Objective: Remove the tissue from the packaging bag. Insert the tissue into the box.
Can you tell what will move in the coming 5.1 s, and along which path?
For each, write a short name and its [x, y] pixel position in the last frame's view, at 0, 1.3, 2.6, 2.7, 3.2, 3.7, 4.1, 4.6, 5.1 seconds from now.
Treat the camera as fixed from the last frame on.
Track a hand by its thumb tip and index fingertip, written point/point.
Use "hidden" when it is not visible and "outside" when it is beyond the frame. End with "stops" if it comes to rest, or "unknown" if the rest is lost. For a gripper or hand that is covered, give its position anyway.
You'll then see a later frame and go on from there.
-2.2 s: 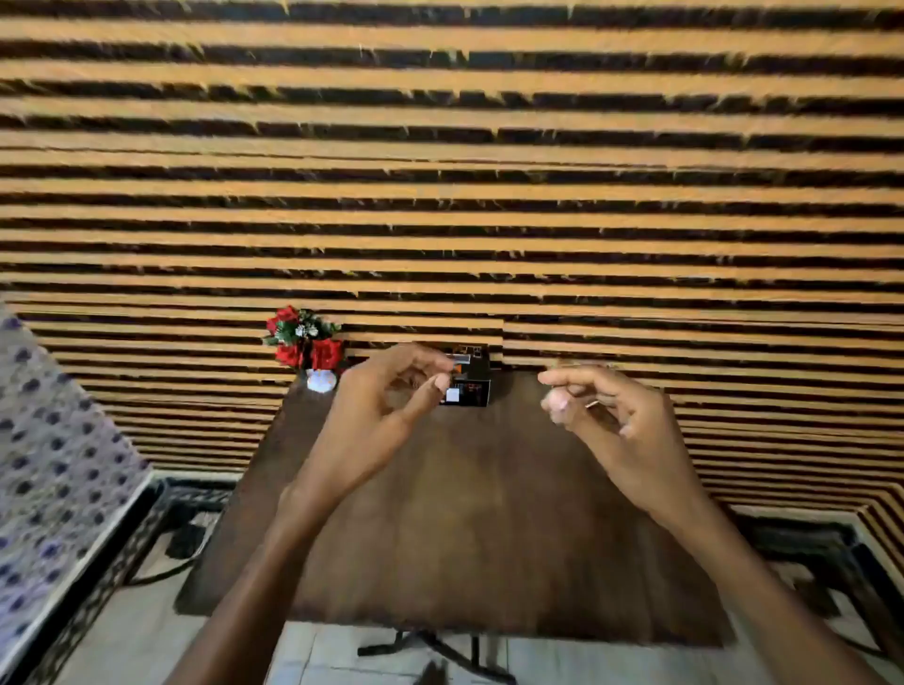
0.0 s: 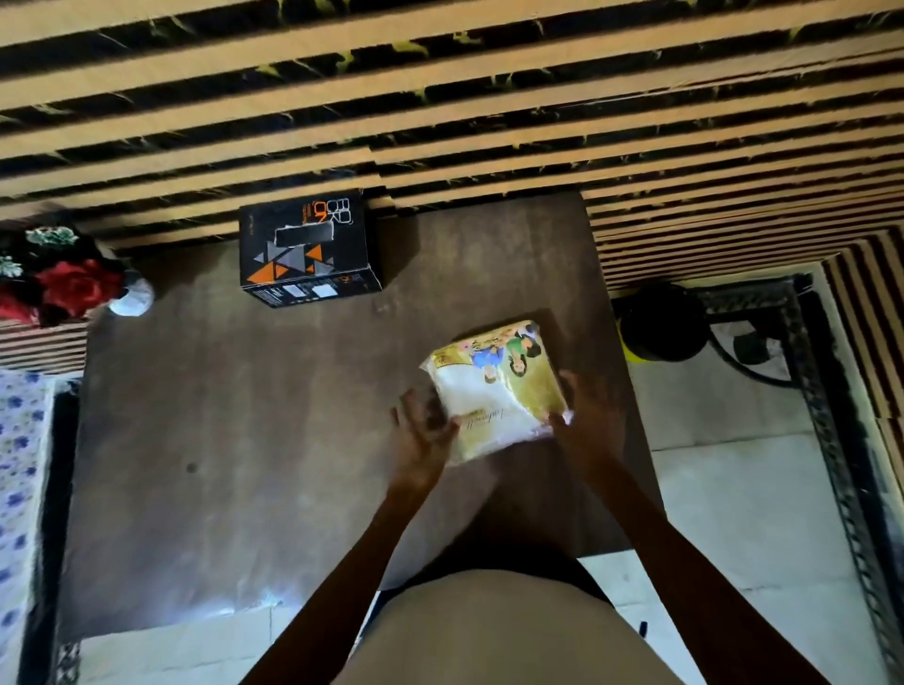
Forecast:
clear and yellow plastic packaging bag: [496, 387] [510, 396] [517, 381] [516, 380] [452, 358] [499, 343] [518, 342] stops
stack of white tissues with orange border: [494, 395] [511, 409] [505, 379] [498, 375] [603, 383] [552, 454] [544, 454] stops
left hand: [459, 419]/[434, 398] [528, 460]/[511, 451] [466, 363]/[455, 360] [458, 354]/[449, 366] [388, 364]/[388, 369] [442, 369]/[450, 362] [464, 382]/[436, 349] [398, 378]/[400, 372] [259, 275]/[245, 270]
right hand: [546, 412]/[561, 384] [576, 481]/[577, 477] [513, 384]/[515, 375] [513, 385]/[516, 368] [631, 400]/[630, 380] [584, 467]/[582, 461] [574, 445]/[595, 410] [481, 372]/[470, 366] [359, 264]/[369, 259]

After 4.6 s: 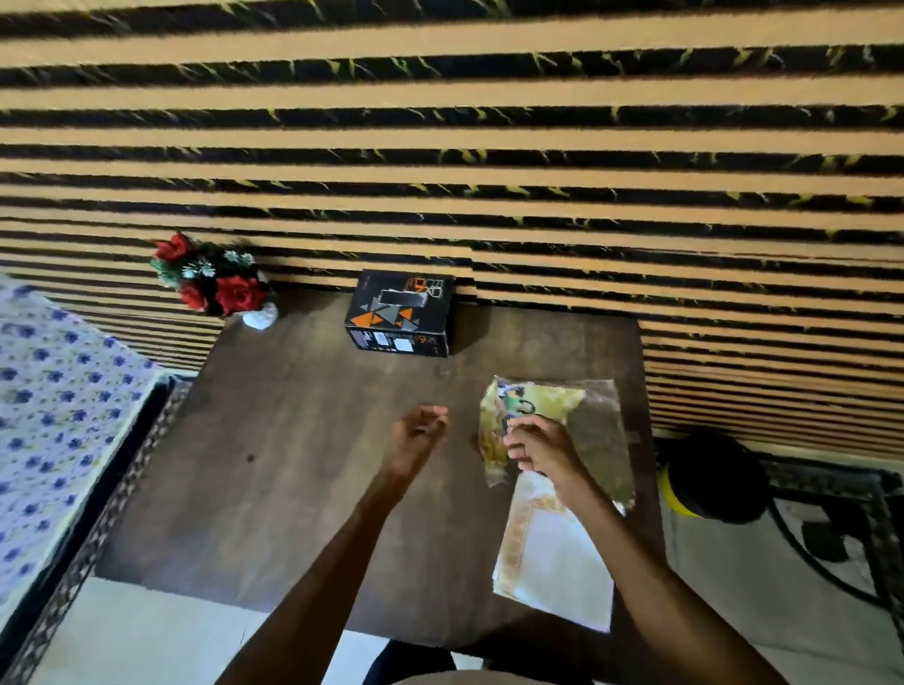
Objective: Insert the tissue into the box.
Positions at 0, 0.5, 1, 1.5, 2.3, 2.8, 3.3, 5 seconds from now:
stack of white tissues with orange border: [554, 556] [554, 556] [554, 556] [554, 556] [554, 556] [554, 556] [554, 556] [485, 479]
black cardboard box with orange triangles: [401, 312] [405, 311] [393, 319] [374, 458] [363, 465] stops
left hand: [443, 423]/[446, 418] [362, 317]/[353, 311] [349, 325]/[336, 312] [331, 470]/[312, 450] [389, 531]/[391, 443] [383, 534]/[387, 444] [407, 504]/[404, 447] [415, 548]/[432, 441]
right hand: [514, 437]/[506, 429] [438, 328]/[446, 327] [414, 330]/[430, 318] [395, 501]/[424, 471] [395, 537]/[420, 432] [404, 500]/[438, 435] [462, 493]/[469, 471] [523, 527]/[508, 512]

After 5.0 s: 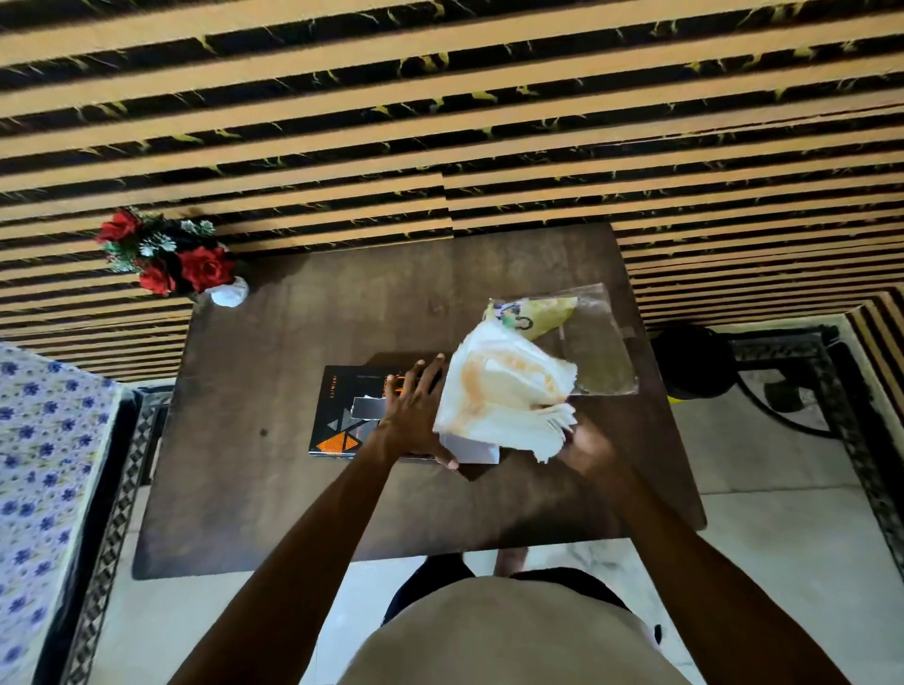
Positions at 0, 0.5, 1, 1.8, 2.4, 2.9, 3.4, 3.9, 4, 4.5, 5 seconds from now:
stack of white tissues with orange border: [506, 391] [495, 418] [492, 413] [481, 420] [480, 417] [480, 420] [482, 423] [471, 419] [472, 420] [468, 418] [465, 413]
black cardboard box with orange triangles: [379, 412] [378, 412] [377, 410] [374, 410] [375, 408] [374, 408] [375, 409] [373, 405] [372, 406] [366, 402] [366, 396]
left hand: [457, 465]/[447, 368] [457, 426]/[450, 369] [445, 421]/[451, 398] [443, 408]/[452, 408] [448, 422]/[453, 383] [452, 449]/[453, 382] [444, 460]/[450, 378] [440, 441]/[444, 373] [445, 452]/[447, 372] [428, 456]/[439, 372] [420, 450]/[429, 357]
right hand: [553, 422]/[536, 414] [516, 411]/[524, 383] [527, 416]/[516, 406] [513, 413]/[498, 400] [491, 396]/[499, 391] [473, 436]/[490, 394] [478, 440]/[501, 408] [457, 448]/[509, 374] [465, 454]/[499, 383] [450, 445]/[488, 406] [434, 447]/[472, 398]

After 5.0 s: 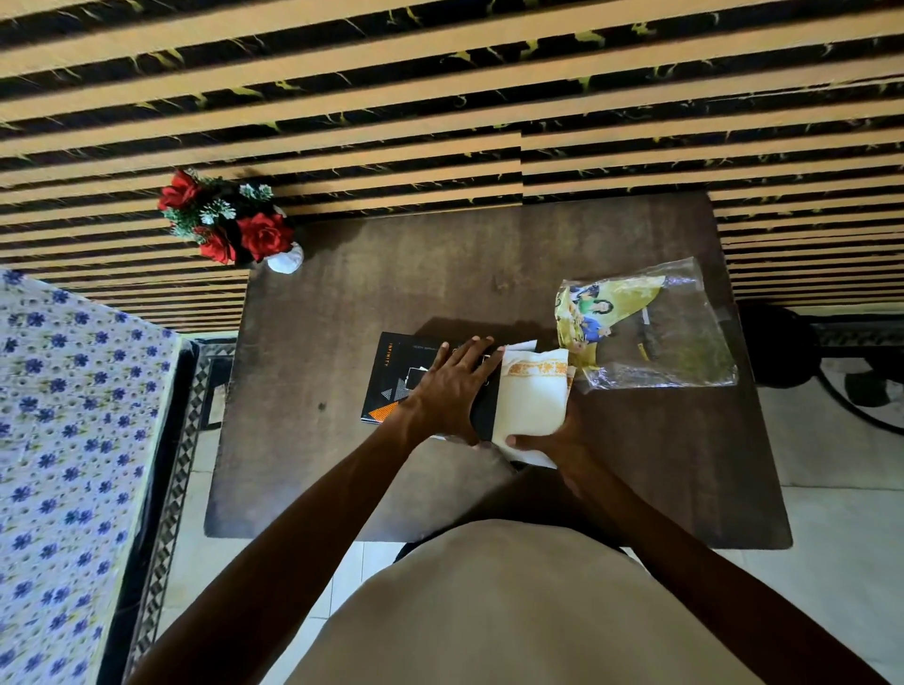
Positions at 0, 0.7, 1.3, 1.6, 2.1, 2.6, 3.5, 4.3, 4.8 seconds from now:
stack of white tissues with orange border: [531, 405] [533, 401] [525, 405] [525, 411] [517, 408] [516, 407] [507, 409] [500, 404] hidden
right hand: [499, 441]/[538, 389] [521, 428]/[541, 397] [494, 434]/[513, 404] [520, 397]/[524, 387] [500, 406]/[504, 393] [504, 393]/[506, 391] [500, 370]/[490, 374] [484, 424]/[491, 370] unknown

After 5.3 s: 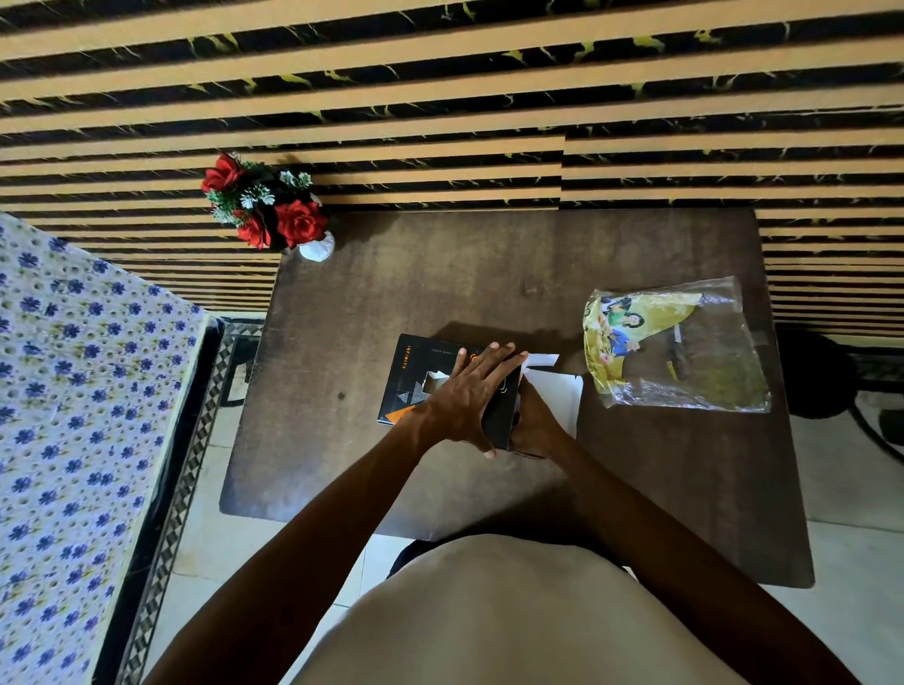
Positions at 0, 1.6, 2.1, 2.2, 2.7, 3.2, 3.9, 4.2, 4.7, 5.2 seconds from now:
left hand: [501, 456]/[519, 354] [495, 456]/[512, 355] [460, 438]/[426, 339] [455, 439]/[426, 341] [452, 440]/[425, 342] [452, 440]/[425, 343] [459, 456]/[456, 354] [506, 479]/[512, 374] [521, 447]/[530, 367] [480, 450]/[482, 351]
right hand: [491, 458]/[536, 380] [521, 377]/[516, 380] [508, 432]/[493, 402] [502, 431]/[488, 404] [475, 423]/[463, 394] [525, 451]/[493, 438] [544, 449]/[516, 439] [556, 453]/[577, 440] [566, 447]/[559, 429] [518, 405]/[512, 406]

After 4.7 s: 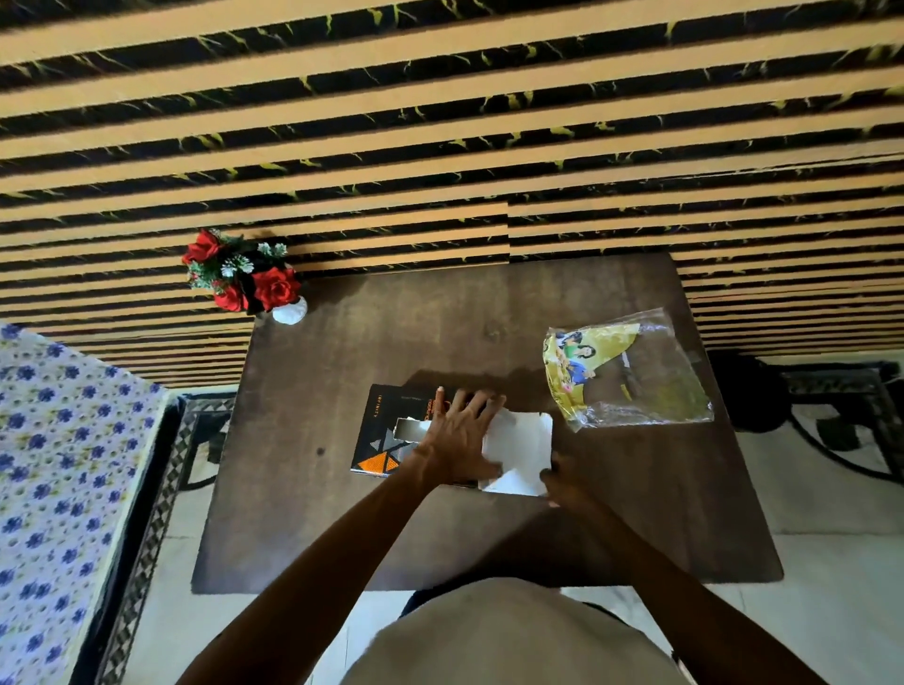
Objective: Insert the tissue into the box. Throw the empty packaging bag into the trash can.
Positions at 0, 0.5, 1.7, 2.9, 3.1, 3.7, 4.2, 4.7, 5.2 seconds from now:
clear and yellow plastic packaging bag: [626, 371] [626, 371] [626, 371] [626, 371] [626, 371] [626, 371] [613, 371] [680, 392] [786, 396]
black cardboard box with orange triangles: [424, 434] [426, 433] [429, 435] [448, 315] [446, 284] stops
left hand: [501, 474]/[501, 398] [463, 481]/[456, 388] [496, 460]/[495, 421] [408, 321]/[403, 308] [411, 292]/[404, 268] [403, 277]/[383, 263] [588, 357]/[549, 334] [670, 411]/[679, 394] [787, 401]/[794, 382]
right hand: [542, 472]/[534, 457] [493, 437]/[489, 439] [501, 441]/[500, 441] [467, 338]/[497, 315] [466, 301]/[496, 290] [495, 288]/[512, 277] [650, 383]/[697, 364] [712, 353]/[710, 340] [825, 429]/[808, 371]

